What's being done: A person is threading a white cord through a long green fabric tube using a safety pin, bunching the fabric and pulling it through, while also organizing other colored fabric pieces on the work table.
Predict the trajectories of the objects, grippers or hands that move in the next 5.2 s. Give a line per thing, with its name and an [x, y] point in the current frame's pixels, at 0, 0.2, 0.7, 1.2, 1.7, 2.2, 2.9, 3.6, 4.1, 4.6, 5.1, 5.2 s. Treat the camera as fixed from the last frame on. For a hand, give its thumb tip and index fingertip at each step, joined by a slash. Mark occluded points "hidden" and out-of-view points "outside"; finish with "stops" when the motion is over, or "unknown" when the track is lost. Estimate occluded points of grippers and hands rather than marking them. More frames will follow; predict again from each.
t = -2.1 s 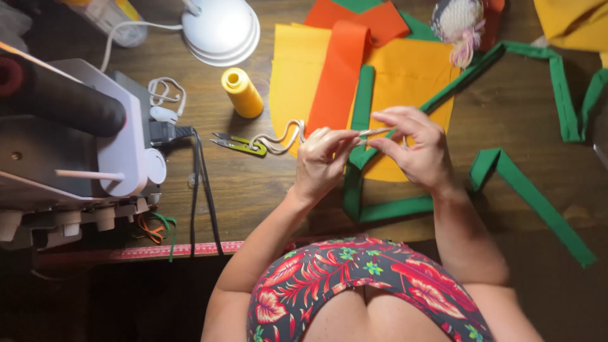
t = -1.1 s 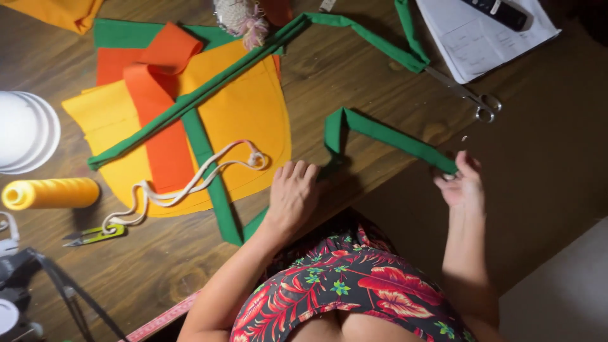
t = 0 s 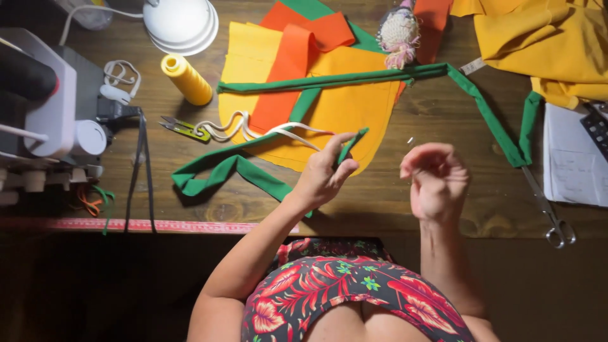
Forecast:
flat green fabric tube: [204, 183] [198, 181] [204, 168] [200, 158] [207, 160] [210, 163] [205, 160] [197, 157] stops
metal safety pin: [411, 144] [367, 154] [320, 151] [323, 138] [328, 144] [331, 151] [335, 154] [313, 141] [319, 146] [331, 146] [322, 155] hidden
left hand: [356, 162]/[353, 137] [321, 151]/[346, 155] [316, 159]/[323, 149] [314, 149]/[323, 150] [322, 145]/[326, 138] [320, 154]/[320, 151] [310, 153]/[311, 125] [301, 152]/[313, 146] [306, 157]/[312, 149] [310, 157]/[330, 152] [309, 162]/[314, 155] [310, 168]/[317, 164]
right hand: [404, 160]/[416, 156] [361, 163]/[372, 160] [315, 159]/[323, 163] [331, 133]/[326, 138] [325, 156]/[326, 158] [318, 159]/[324, 163] [320, 159]/[327, 161] [317, 160]/[318, 142] [319, 162]/[327, 146] [332, 165]/[341, 154] [332, 159]/[326, 159] [338, 168]/[322, 159]

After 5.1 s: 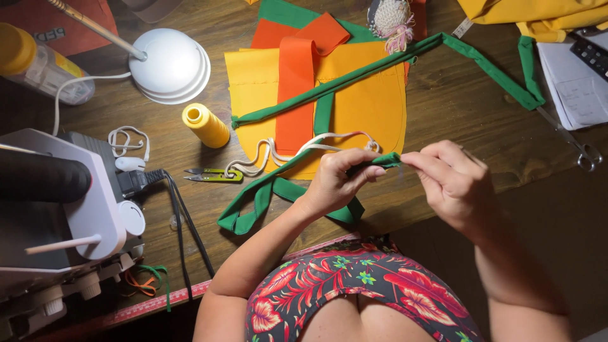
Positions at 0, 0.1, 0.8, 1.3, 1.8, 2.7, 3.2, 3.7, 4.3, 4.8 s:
flat green fabric tube: [261, 201] [263, 201] [265, 200] [265, 201] [266, 202] [269, 199] [299, 206] [304, 210] [311, 215] [304, 210]
left hand: [383, 169]/[384, 160] [386, 174]/[387, 168] [368, 159]/[377, 151] [374, 158]/[381, 147] [376, 162]/[377, 153] [371, 176]/[371, 169] [365, 174]/[365, 179] [361, 169]/[365, 161] [370, 198]/[361, 171] [361, 181]/[362, 173]
right hand: [413, 159]/[405, 160] [417, 165]/[400, 161] [378, 161]/[381, 142] [383, 158]/[384, 157] [385, 160]/[381, 161] [380, 167]/[381, 171] [371, 183]/[374, 171] [375, 171]/[381, 171] [375, 201]/[380, 193] [380, 181]/[384, 177]

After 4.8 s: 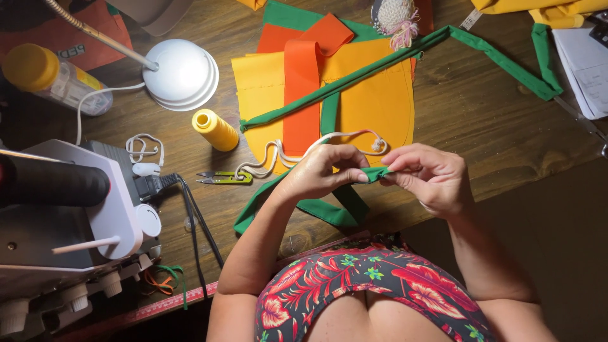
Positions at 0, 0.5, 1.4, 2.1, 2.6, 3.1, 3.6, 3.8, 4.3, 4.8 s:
flat green fabric tube: [312, 206] [316, 207] [343, 180] [338, 184] [324, 185] [313, 182] [313, 185] [311, 185] [326, 190] [341, 202]
left hand: [368, 176]/[368, 168] [377, 175]/[381, 165] [477, 159]/[479, 157] [492, 165]/[483, 154] [470, 165]/[466, 156] [452, 185]/[447, 177] [459, 182]/[452, 180] [470, 191]/[470, 185] [474, 178]/[470, 177] [467, 173]/[462, 170]
right hand: [387, 175]/[391, 171] [399, 182]/[397, 173] [516, 140]/[507, 144] [486, 153]/[477, 146] [480, 158]/[470, 157] [466, 179]/[456, 176] [481, 200]/[477, 191] [464, 203]/[469, 186] [475, 193]/[478, 183] [480, 183]/[477, 174]

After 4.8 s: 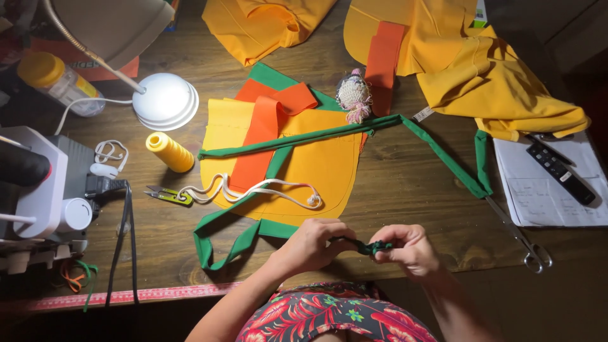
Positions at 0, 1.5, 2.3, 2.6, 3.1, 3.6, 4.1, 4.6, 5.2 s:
flat green fabric tube: [242, 243] [225, 245] [216, 261] [215, 261] [212, 264] [210, 266] [209, 268] [206, 265] [208, 261]
left hand: [357, 245]/[354, 242] [324, 226]/[326, 223] [332, 225]/[332, 227] [333, 225]/[334, 229] [327, 224]/[329, 227] [321, 222]/[323, 224] [326, 225]/[328, 226] [327, 229]/[327, 231] [315, 229]/[314, 230]
right hand: [375, 258]/[375, 250] [335, 226]/[334, 204] [346, 219]/[347, 204] [350, 213]/[343, 207] [344, 215]/[343, 208] [350, 210]/[347, 205] [354, 199]/[353, 203] [341, 232]/[340, 223] [348, 230]/[348, 218]

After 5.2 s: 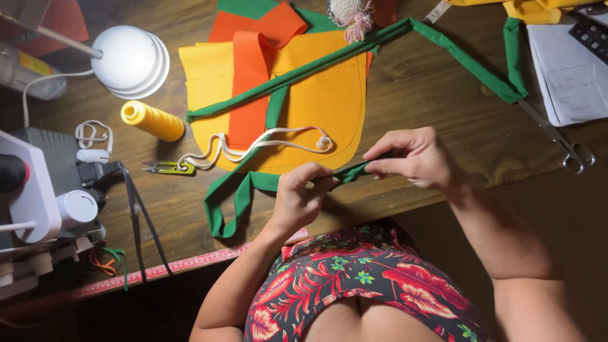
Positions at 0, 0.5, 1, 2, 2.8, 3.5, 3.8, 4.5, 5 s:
flat green fabric tube: [228, 231] [228, 232] [233, 235] [249, 224] [335, 110] [317, 92] [313, 102] [278, 158] [313, 148]
left hand: [333, 177]/[333, 178] [356, 187]/[353, 178] [364, 200]/[349, 182] [358, 198]/[358, 195] [341, 105]/[338, 107] [317, 90]/[315, 90] [319, 101]/[317, 100] [347, 138]/[341, 131] [339, 134]/[338, 134]
right hand: [369, 170]/[368, 158] [374, 183]/[369, 179] [371, 207]/[363, 199] [368, 204]/[352, 178] [367, 112]/[372, 95] [336, 102]/[326, 85] [365, 101]/[361, 86] [344, 142]/[334, 134] [344, 137]/[343, 133]

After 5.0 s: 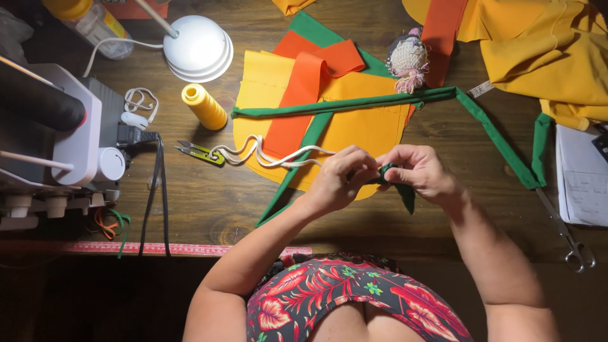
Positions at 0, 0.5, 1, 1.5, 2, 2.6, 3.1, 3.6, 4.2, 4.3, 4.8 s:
flat green fabric tube: [347, 176] [349, 179] [346, 178] [359, 167] [353, 162] [361, 182] [337, 185] [349, 163] [339, 155] [339, 153] [325, 166]
left hand: [375, 170]/[376, 170] [375, 183]/[375, 177] [374, 177]/[375, 173] [356, 166]/[350, 164] [353, 160]/[345, 160] [390, 192]/[384, 185] [311, 192]/[323, 191] [359, 177]/[373, 132] [396, 204]/[392, 194] [397, 207]/[390, 178] [386, 185]/[388, 188]
right hand: [379, 174]/[377, 170] [383, 197]/[380, 168] [382, 180]/[381, 168] [401, 180]/[400, 170] [423, 200]/[422, 146] [380, 201]/[372, 184] [452, 183]/[445, 176] [441, 183]/[438, 178] [396, 209]/[398, 185] [391, 205]/[391, 185] [394, 198]/[397, 183]

